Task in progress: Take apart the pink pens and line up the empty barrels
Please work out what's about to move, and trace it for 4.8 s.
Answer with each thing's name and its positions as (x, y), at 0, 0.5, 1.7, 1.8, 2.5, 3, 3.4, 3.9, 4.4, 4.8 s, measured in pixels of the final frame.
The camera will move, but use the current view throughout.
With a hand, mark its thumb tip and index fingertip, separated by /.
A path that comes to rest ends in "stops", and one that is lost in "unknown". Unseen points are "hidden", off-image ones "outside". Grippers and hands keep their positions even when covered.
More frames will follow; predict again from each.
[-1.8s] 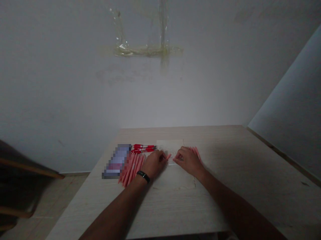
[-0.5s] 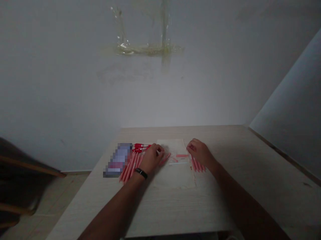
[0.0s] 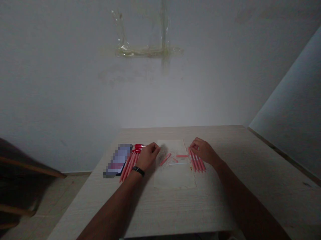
left hand: (160, 148)/(159, 152) (160, 148)/(158, 153) (162, 150)/(160, 154) (162, 149)/(160, 154) (162, 150)/(160, 154) (162, 150)/(160, 154) (162, 150)/(161, 154) (170, 160)/(172, 160) (170, 159)/(171, 161) (169, 157)/(170, 159)
right hand: (192, 148)/(192, 150) (192, 149)/(193, 149) (195, 149)/(194, 150) (195, 149)/(194, 149) (195, 149)/(196, 149) (195, 149)/(196, 149) (195, 149)/(196, 149) (178, 159)/(179, 160) (177, 160)/(178, 161) (179, 155)/(181, 156)

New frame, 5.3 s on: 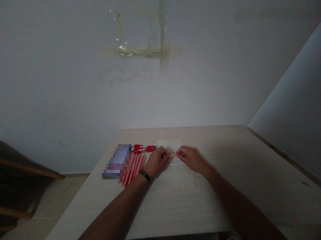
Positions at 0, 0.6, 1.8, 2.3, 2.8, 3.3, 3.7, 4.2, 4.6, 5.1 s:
white pen refill: (177, 165) (177, 165) (177, 165) (177, 165) (177, 165) (177, 165) (177, 164) (176, 161) (175, 161) (171, 155)
left hand: (169, 156)/(169, 157) (171, 159)/(172, 159) (169, 157)/(166, 158) (169, 160)/(172, 155) (171, 160)/(174, 158) (171, 156)/(171, 156) (171, 156)/(170, 157) (170, 158)/(168, 160) (172, 162)/(174, 164) (169, 157)/(167, 159)
right hand: (178, 156)/(177, 156) (175, 160)/(175, 159) (177, 159)/(177, 158) (178, 155)/(179, 155) (179, 156)/(174, 152) (181, 157)/(181, 159) (184, 163)/(184, 164) (185, 160)/(185, 162) (179, 161)/(179, 161) (183, 160)/(183, 160)

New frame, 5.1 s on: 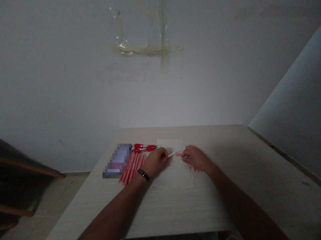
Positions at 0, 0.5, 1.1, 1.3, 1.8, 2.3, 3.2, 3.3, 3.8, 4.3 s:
short pink pen section: (179, 155) (180, 154) (184, 153) (184, 153) (184, 153) (182, 157) (185, 151) (185, 151) (180, 156) (176, 159)
left hand: (169, 157)/(168, 158) (169, 157)/(169, 157) (167, 160)/(170, 158) (167, 160)/(171, 158) (167, 160)/(171, 159) (167, 159)/(170, 158) (168, 159)/(170, 159) (168, 159)/(170, 159) (171, 158)/(174, 158) (172, 155)/(175, 147)
right hand: (184, 159)/(184, 159) (184, 157)/(184, 159) (184, 154)/(181, 151) (183, 155)/(180, 154) (182, 156)/(180, 152) (183, 160)/(181, 157) (186, 152)/(185, 152) (186, 152)/(185, 152) (179, 159)/(179, 158) (173, 163)/(175, 163)

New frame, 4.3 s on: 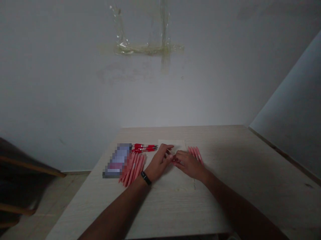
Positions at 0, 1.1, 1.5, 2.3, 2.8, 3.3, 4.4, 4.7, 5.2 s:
short pink pen section: (176, 160) (179, 154) (180, 154) (186, 151) (181, 154) (184, 153) (182, 155) stops
left hand: (173, 156)/(175, 148) (171, 160)/(170, 160) (171, 162)/(172, 157) (171, 155)/(169, 155) (171, 158)/(173, 157) stops
right hand: (173, 163)/(175, 164) (179, 157)/(179, 156) (180, 157)/(179, 156) (189, 152)/(184, 152) (180, 156)/(178, 156) (185, 154)/(184, 153) (182, 154)/(185, 159) stops

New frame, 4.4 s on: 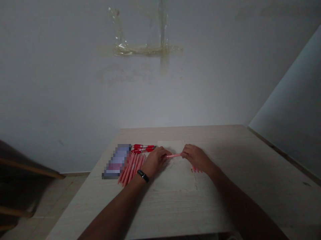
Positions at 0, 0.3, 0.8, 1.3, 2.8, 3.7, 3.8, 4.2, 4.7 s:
pink pen barrel: (172, 156) (172, 157) (172, 157) (167, 152) (166, 152) (172, 155) (173, 156) (176, 166) (199, 157)
short pink pen section: (181, 155) (181, 155) (181, 156) (173, 157) (176, 154) (177, 164) (178, 166) (175, 177) (203, 166)
left hand: (169, 158)/(171, 157) (169, 158)/(171, 157) (170, 158)/(171, 158) (172, 155)/(170, 154) (171, 155)/(170, 154) (172, 154)/(172, 154) (173, 155)/(173, 155) (178, 164)/(180, 165) (175, 163)/(177, 159)
right hand: (181, 154)/(184, 159) (180, 154)/(184, 159) (180, 156)/(182, 158) (180, 156)/(179, 153) (181, 155)/(180, 157) (175, 163)/(175, 160) (176, 159)/(176, 159) (178, 154)/(178, 150) (196, 144)/(194, 141)

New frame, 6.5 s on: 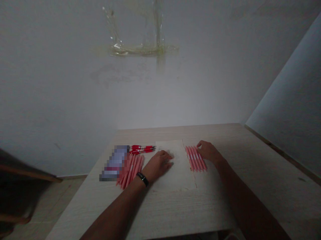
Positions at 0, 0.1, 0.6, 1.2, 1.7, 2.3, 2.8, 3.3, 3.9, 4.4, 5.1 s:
pink pen: (140, 169) (140, 169) (140, 169) (140, 169) (140, 169) (140, 171) (140, 172) (162, 164) (171, 157) stops
left hand: (172, 164)/(174, 160) (172, 164)/(174, 160) (172, 165)/(174, 160) (172, 165)/(174, 160) (166, 161)/(167, 159) (145, 158)/(144, 157) (147, 158)/(148, 157) (158, 151)/(156, 152) (168, 159)/(167, 156) (170, 158)/(170, 158) (169, 159)/(169, 159)
right hand: (198, 149)/(198, 148) (198, 149)/(198, 148) (199, 149)/(198, 148) (198, 148)/(198, 147) (195, 146)/(194, 146) (191, 147)/(192, 149) (186, 152)/(186, 154) (181, 156)/(181, 159) (178, 156)/(179, 158) (176, 156)/(177, 162) (175, 160)/(178, 160)

